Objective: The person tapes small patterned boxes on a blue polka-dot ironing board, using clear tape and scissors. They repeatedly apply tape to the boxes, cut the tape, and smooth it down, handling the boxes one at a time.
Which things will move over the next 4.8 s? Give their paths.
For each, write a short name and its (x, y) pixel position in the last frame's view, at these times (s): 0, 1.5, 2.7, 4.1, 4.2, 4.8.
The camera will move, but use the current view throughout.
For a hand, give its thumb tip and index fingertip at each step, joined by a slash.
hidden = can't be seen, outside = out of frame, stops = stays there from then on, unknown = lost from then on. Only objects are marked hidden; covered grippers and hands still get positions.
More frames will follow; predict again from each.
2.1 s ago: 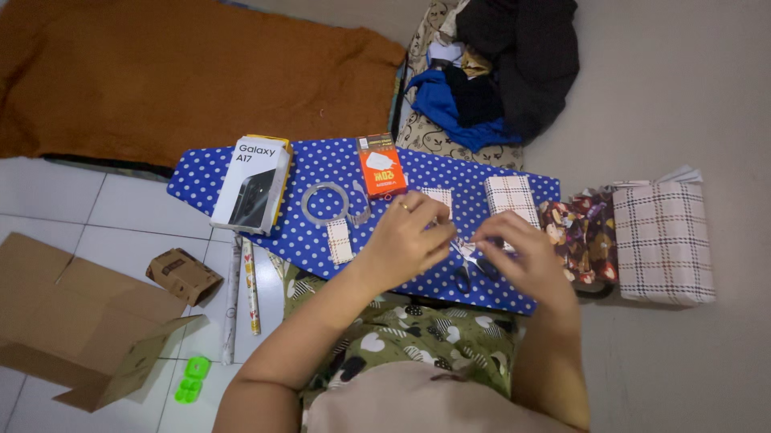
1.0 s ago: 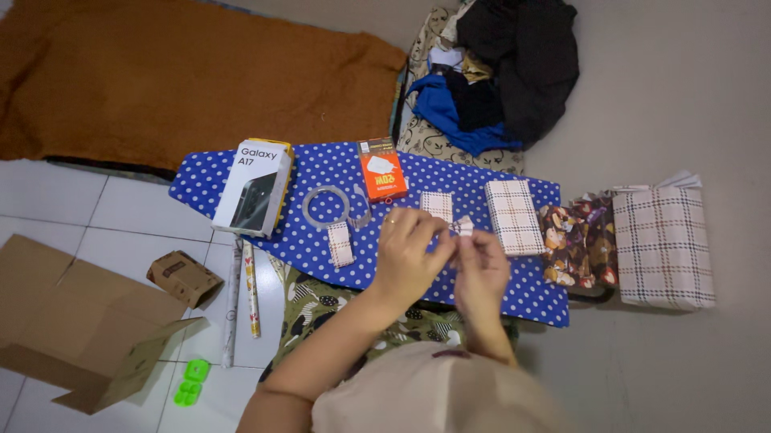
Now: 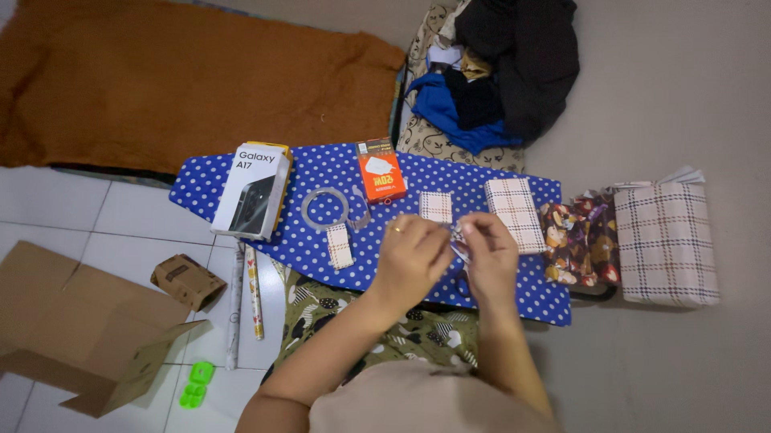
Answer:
right hand: (468, 226)/(467, 220) (482, 241)/(478, 235) (457, 252)/(461, 246) (471, 249)/(483, 235) (470, 248)/(478, 235) (477, 244)/(477, 227)

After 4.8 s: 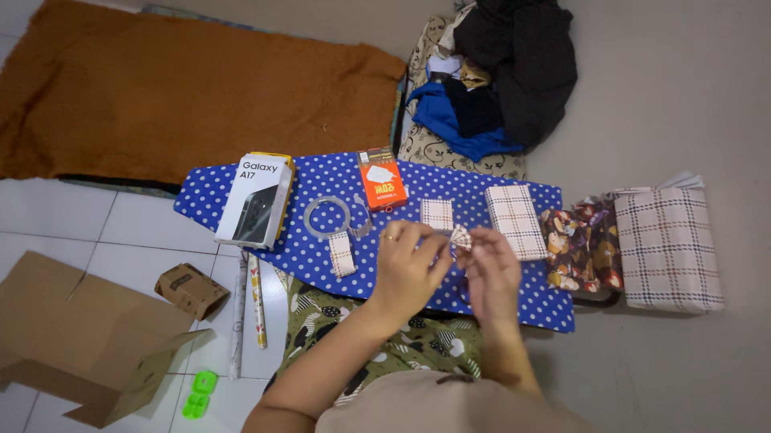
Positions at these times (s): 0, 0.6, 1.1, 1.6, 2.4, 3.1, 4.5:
small plaid paper bow: (460, 238) (458, 238) (462, 247) (463, 251) (448, 225) (433, 228) (456, 231)
left hand: (447, 249)/(445, 240) (447, 248)/(441, 239) (448, 254)/(448, 243) (452, 253)/(450, 244) (444, 235)/(441, 238) (431, 241)/(423, 244) (445, 242)/(438, 240)
right hand: (476, 249)/(476, 232) (458, 247)/(460, 239) (458, 263)/(469, 230) (457, 253)/(463, 238) (448, 251)/(451, 245) (453, 245)/(454, 238) (464, 249)/(463, 240)

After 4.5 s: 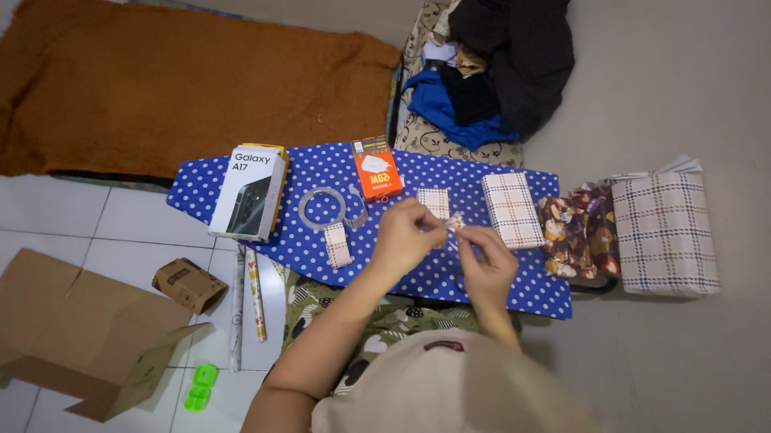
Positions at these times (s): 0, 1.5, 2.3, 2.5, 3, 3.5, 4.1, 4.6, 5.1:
small plaid paper bow: (453, 223) (457, 216) (430, 228) (424, 231) (411, 238) (402, 242) stops
clear tape roll: (322, 208) (322, 208) (322, 208) (322, 208) (322, 208) (322, 208) (322, 208) (322, 220) (364, 219)
small square plaid box: (432, 203) (432, 203) (406, 235) (409, 234) (408, 235) (399, 240) stops
left hand: (443, 233)/(435, 232) (444, 220)/(440, 214) (404, 247)/(400, 243) (406, 245)/(402, 242) (405, 247)/(403, 243) (347, 232)/(343, 221) (310, 241)/(307, 245) (354, 218)/(337, 225) (381, 224)/(380, 228)
right hand: (462, 240)/(461, 231) (466, 216)/(472, 200) (421, 262)/(422, 224) (419, 257)/(419, 233) (410, 248)/(412, 240) (446, 243)/(443, 233) (468, 262)/(470, 259) (485, 258)/(485, 255) (384, 265)/(393, 228)

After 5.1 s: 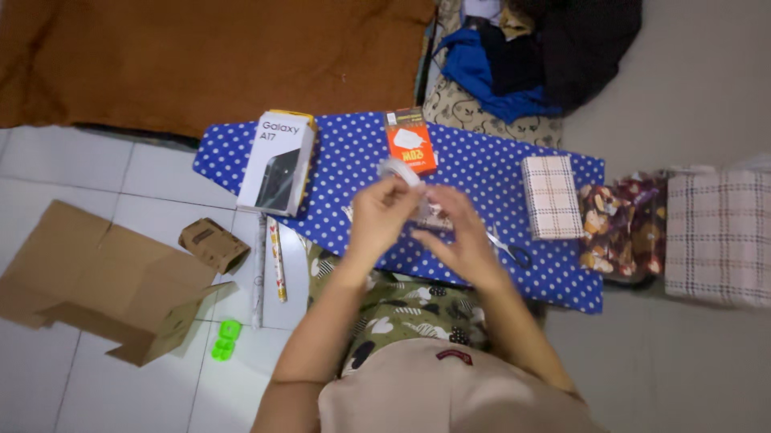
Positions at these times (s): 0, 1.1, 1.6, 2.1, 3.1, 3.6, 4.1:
clear tape roll: (404, 186) (428, 226) (429, 222) (490, 221) (463, 221) (452, 191) (460, 235)
orange charger box: (410, 142) (410, 142) (410, 142) (414, 126) (330, 165) stops
left hand: (419, 191)/(417, 195) (407, 191)/(416, 191) (400, 196)/(411, 188) (449, 143)/(417, 113) (434, 183)/(436, 166) (416, 165)/(431, 162) (472, 211)/(480, 195)
right hand: (420, 237)/(435, 198) (443, 232)/(454, 221) (451, 228)/(455, 212) (514, 220)/(520, 202) (487, 218)/(496, 214) (470, 223)/(492, 195) (480, 219)/(485, 204)

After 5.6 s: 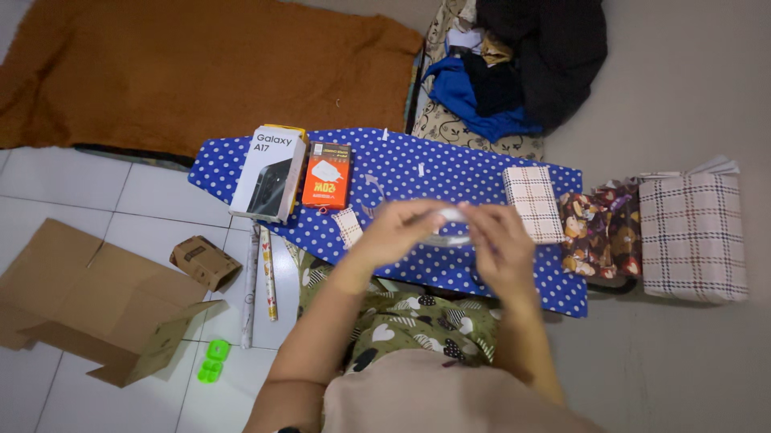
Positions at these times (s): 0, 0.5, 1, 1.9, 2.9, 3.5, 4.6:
clear tape roll: (447, 226) (450, 212) (449, 212) (454, 205) (457, 226) (461, 226) (453, 245)
left hand: (440, 218)/(453, 208) (408, 193)/(428, 187) (451, 231)/(447, 220) (457, 246)/(461, 240) (446, 226)/(465, 234) (445, 232)/(464, 237) (451, 238)/(461, 231)
right hand: (470, 223)/(464, 204) (460, 229)/(486, 200) (487, 213)/(485, 193) (480, 217)/(495, 206) (478, 205)/(475, 212) (490, 207)/(481, 211) (458, 243)/(471, 231)

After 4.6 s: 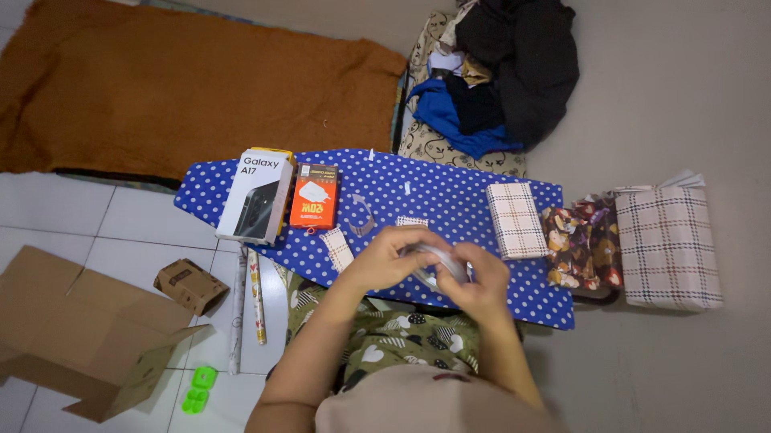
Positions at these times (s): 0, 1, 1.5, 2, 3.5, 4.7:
clear tape roll: (438, 266) (418, 269) (409, 269) (406, 265) (436, 265) (432, 237)
left hand: (436, 259)/(445, 252) (423, 260)/(429, 247) (424, 258)/(431, 249) (417, 237)/(424, 237) (430, 261)/(438, 263) (430, 260)/(446, 233)
right hand: (443, 264)/(455, 252) (447, 266)/(447, 256) (446, 271)/(445, 259) (461, 258)/(461, 256) (442, 270)/(449, 259) (450, 253)/(455, 241)

